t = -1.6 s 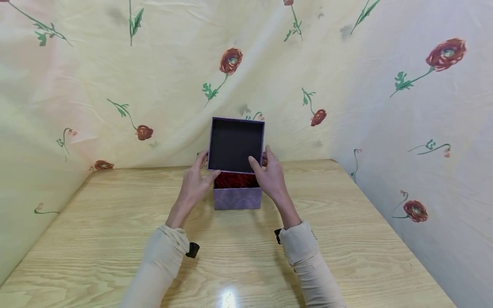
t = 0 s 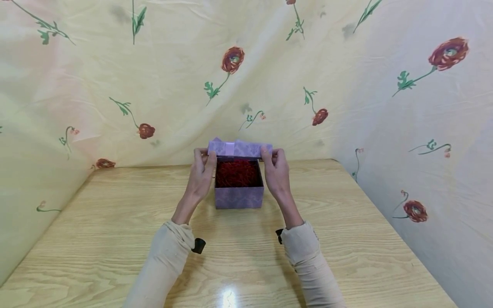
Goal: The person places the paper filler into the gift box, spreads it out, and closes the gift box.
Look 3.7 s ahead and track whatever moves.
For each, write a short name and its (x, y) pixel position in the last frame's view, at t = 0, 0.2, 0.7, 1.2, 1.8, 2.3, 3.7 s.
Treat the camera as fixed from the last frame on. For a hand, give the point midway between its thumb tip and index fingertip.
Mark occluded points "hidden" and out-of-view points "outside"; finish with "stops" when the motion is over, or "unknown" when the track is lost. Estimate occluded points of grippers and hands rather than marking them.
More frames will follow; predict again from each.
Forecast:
purple gift box lid with bow: (240, 150) (239, 151) (239, 154) (239, 160) (239, 164) (238, 168) (238, 174)
left hand: (221, 152) (222, 152) (224, 160) (226, 170) (227, 175) (226, 179) (227, 184)
right hand: (272, 151) (270, 151) (268, 156) (266, 169) (264, 173) (264, 177) (265, 182)

